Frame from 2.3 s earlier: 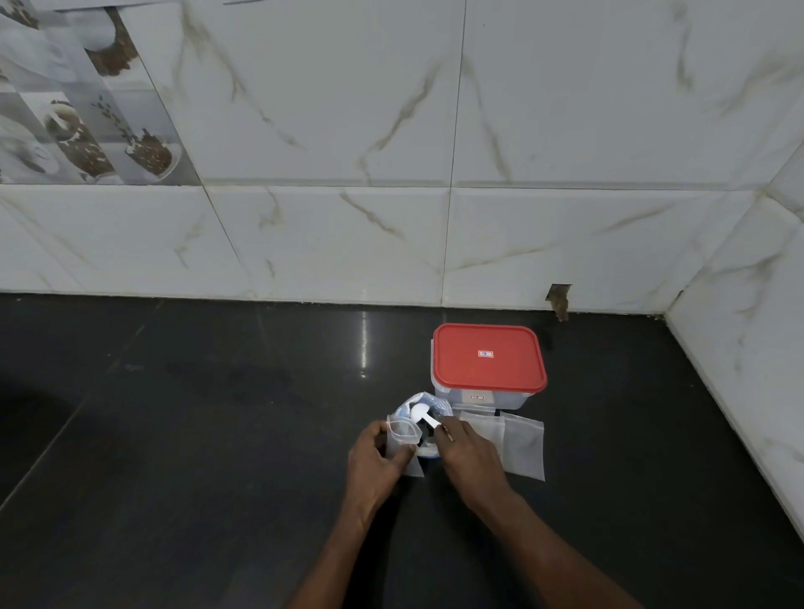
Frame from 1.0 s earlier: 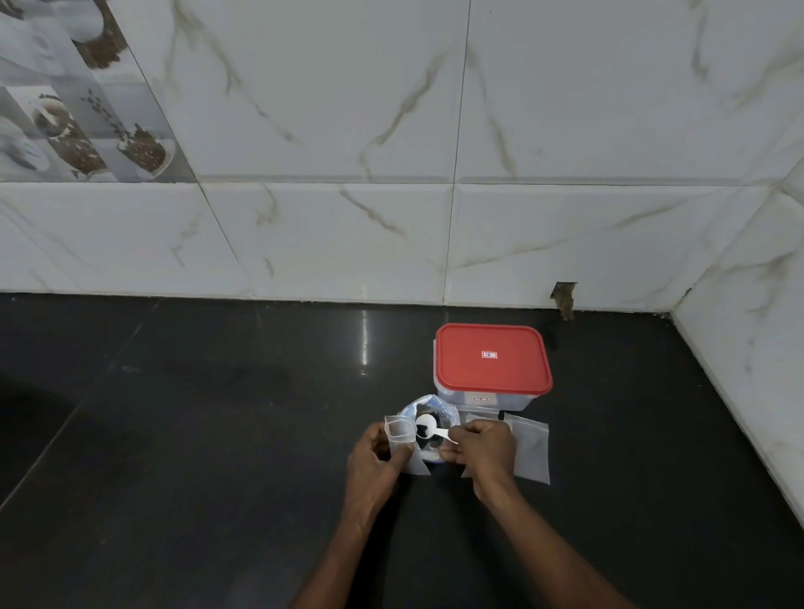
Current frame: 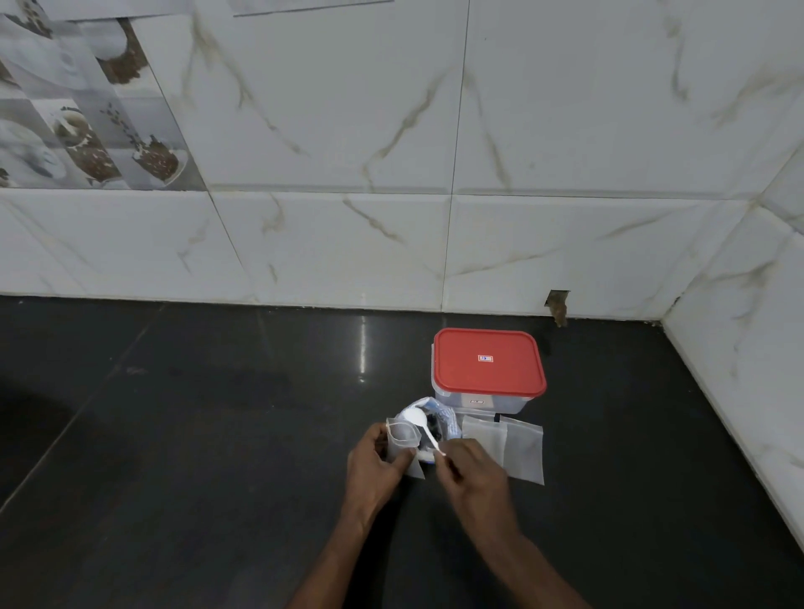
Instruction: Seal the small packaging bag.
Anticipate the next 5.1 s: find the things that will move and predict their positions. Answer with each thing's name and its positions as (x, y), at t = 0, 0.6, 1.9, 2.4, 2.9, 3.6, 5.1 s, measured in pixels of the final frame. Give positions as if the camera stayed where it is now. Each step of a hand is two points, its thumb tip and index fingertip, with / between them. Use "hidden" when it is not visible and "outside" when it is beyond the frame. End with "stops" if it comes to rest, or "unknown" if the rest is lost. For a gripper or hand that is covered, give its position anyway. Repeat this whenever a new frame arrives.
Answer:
small clear zip bag with an orange piece: (404, 446) (407, 448) (454, 465) (459, 472) (457, 469) (443, 469) (446, 470)
left hand: (410, 452)/(403, 431) (419, 450)/(410, 434) (435, 446)/(440, 449) (438, 447)/(443, 452) (431, 446)/(437, 454) (435, 447)/(437, 452) (446, 448)/(443, 457)
right hand: (443, 451)/(437, 452) (423, 443)/(426, 414) (453, 439)/(451, 441) (445, 444)/(444, 448) (445, 442)/(444, 444) (457, 447)/(454, 447) (453, 442)/(454, 457)

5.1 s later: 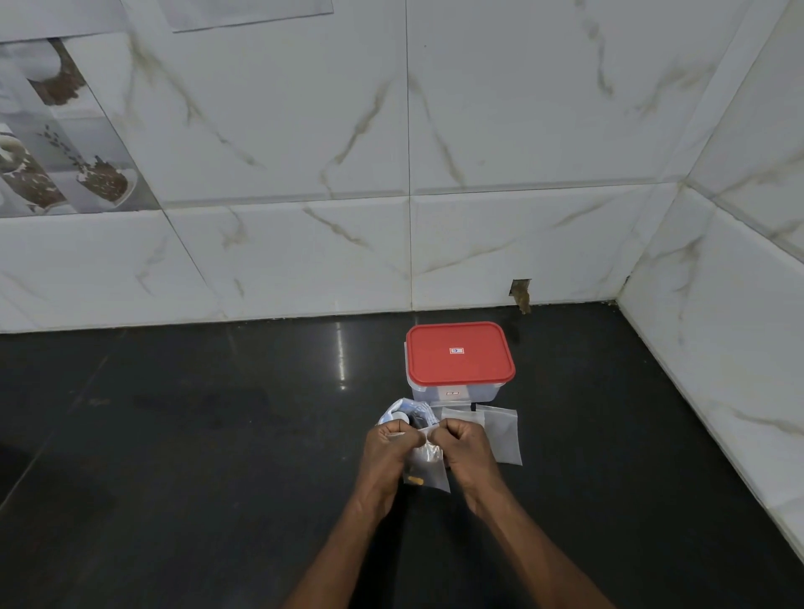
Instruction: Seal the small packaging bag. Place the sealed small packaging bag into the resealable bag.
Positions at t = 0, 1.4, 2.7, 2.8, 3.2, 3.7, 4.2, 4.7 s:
small clear zip bag with an orange piece: (427, 461) (431, 465) (441, 473) (442, 471) (442, 464) (447, 446) (468, 444) (466, 441)
left hand: (425, 440)/(423, 448) (428, 445)/(426, 449) (427, 452)/(433, 456) (428, 451)/(433, 456) (421, 447)/(424, 456) (429, 431)/(430, 436) (436, 478)/(452, 466) (474, 530)/(476, 491)
right hand: (431, 433)/(433, 448) (428, 439)/(425, 443) (433, 444)/(436, 454) (437, 444)/(439, 451) (443, 446)/(441, 449) (451, 451)/(443, 437) (478, 451)/(485, 462) (515, 440)/(512, 419)

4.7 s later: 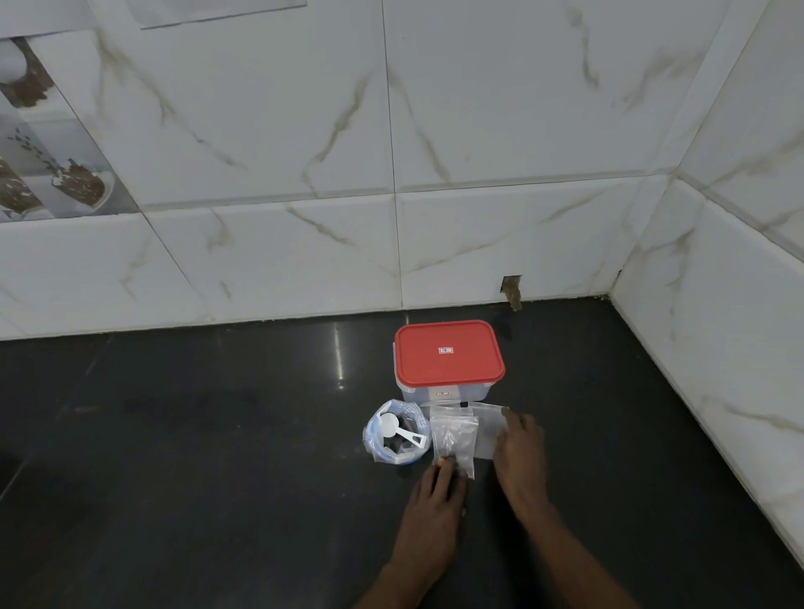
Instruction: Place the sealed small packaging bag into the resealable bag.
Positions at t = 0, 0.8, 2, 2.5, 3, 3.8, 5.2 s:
small clear zip bag with an orange piece: (455, 443) (448, 425) stops
small clear zip bag: (489, 429) (495, 436) (379, 444) (351, 447) (373, 450) (369, 462) (377, 453)
left hand: (465, 533)/(467, 492) (465, 430)/(477, 442) (407, 450)/(388, 407) (376, 444)/(363, 424) (384, 446)/(373, 428) (377, 459)/(365, 434) (406, 453)/(382, 429)
right hand: (505, 440)/(502, 419) (506, 428)/(497, 418) (401, 428)/(391, 420) (420, 432)/(425, 426) (425, 446)/(422, 433) (410, 480)/(400, 451) (418, 472)/(411, 460)

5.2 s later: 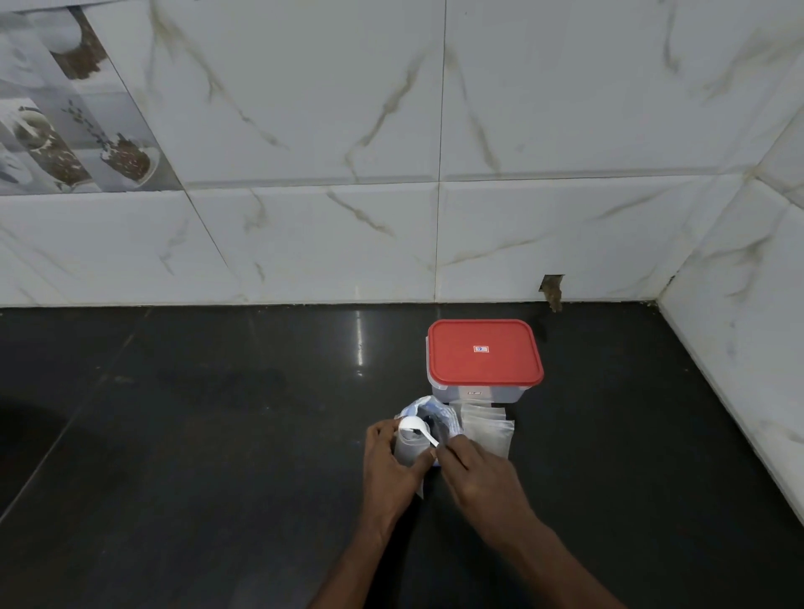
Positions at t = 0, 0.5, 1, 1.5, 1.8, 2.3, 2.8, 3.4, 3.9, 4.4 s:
white plastic measuring scoop: (417, 427) (435, 422) (436, 428) (427, 435) (439, 424) (421, 438) (439, 423) (418, 420) (419, 418) (418, 440)
small clear zip bag: (411, 452) (406, 452) (408, 464) (411, 463) (411, 459) (417, 457) (406, 461) (395, 456) stops
left hand: (437, 452)/(412, 424) (423, 451)/(403, 431) (421, 459)/(413, 445) (425, 460)/(416, 444) (428, 459)/(414, 440) (437, 458)/(418, 433) (424, 458)/(405, 440) (409, 454)/(400, 436) stops
right hand: (449, 473)/(443, 461) (459, 459)/(460, 453) (458, 483)/(450, 459) (446, 445)/(442, 453) (462, 438)/(460, 440) (452, 469)/(446, 463) (454, 471)/(456, 459) (442, 479)/(430, 453) (444, 473)/(428, 448) (440, 443)/(434, 449)

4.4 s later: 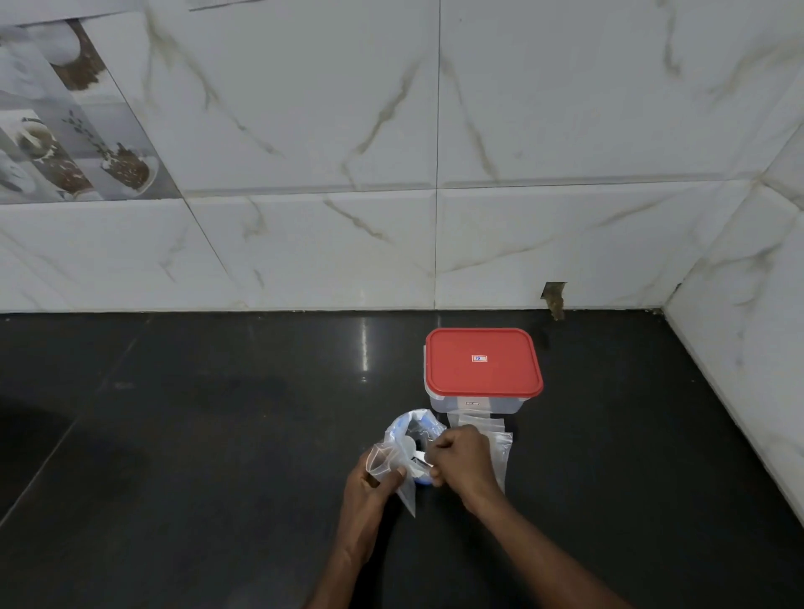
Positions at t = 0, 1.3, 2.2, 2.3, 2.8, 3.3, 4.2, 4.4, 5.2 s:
white plastic measuring scoop: (413, 452) (419, 433) (409, 435) (415, 444) (432, 429) (427, 450) stops
small clear zip bag: (393, 471) (406, 468) (407, 465) (408, 469) (409, 464) (403, 481) (412, 488) (422, 493) (430, 487)
left hand: (404, 470)/(398, 451) (426, 474)/(405, 446) (424, 472)/(410, 451) (424, 471)/(407, 449) (422, 471)/(404, 451) (419, 495)/(397, 469) (432, 508)/(414, 475) (411, 508)/(409, 490) (411, 468)/(412, 474)
right hand: (436, 455)/(429, 461) (456, 460)/(450, 463) (449, 463)/(446, 457) (451, 476)/(445, 465) (462, 448)/(460, 452) (457, 456)/(456, 469) (431, 497)/(413, 485) (445, 482)/(434, 482) (432, 470)/(429, 460)

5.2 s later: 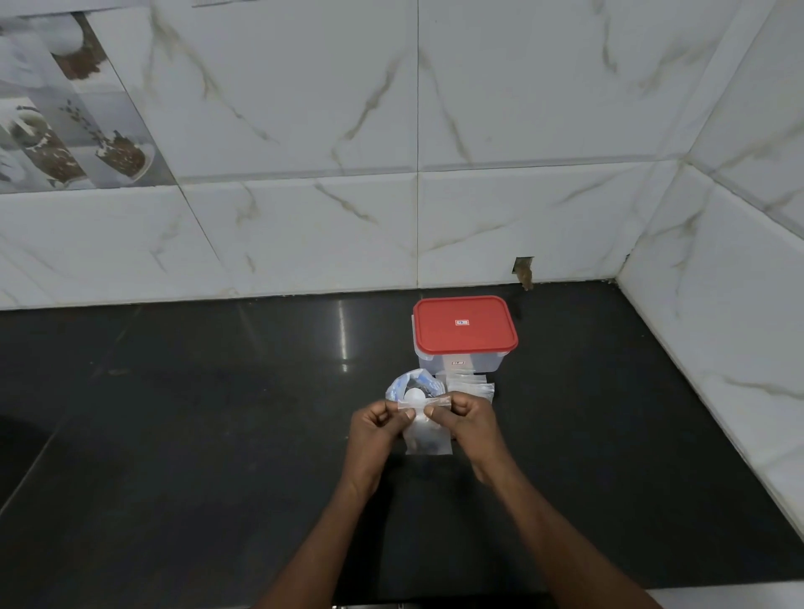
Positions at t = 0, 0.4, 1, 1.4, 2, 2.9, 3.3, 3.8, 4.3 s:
small clear zip bag: (427, 427) (421, 417) (422, 421) (437, 412) (446, 407) stops
left hand: (410, 413)/(411, 419) (409, 400)/(411, 404) (404, 401)/(406, 405) (419, 397)/(416, 403) (424, 393)/(430, 397) (450, 387)/(448, 379) (447, 391)/(451, 383) (445, 388)/(443, 378) (441, 390)/(443, 383)
right hand: (428, 411)/(425, 404) (422, 398)/(415, 397) (418, 398)/(414, 397) (427, 387)/(425, 388) (452, 385)/(449, 386) (459, 386)/(455, 384) (454, 388)/(451, 386) stops

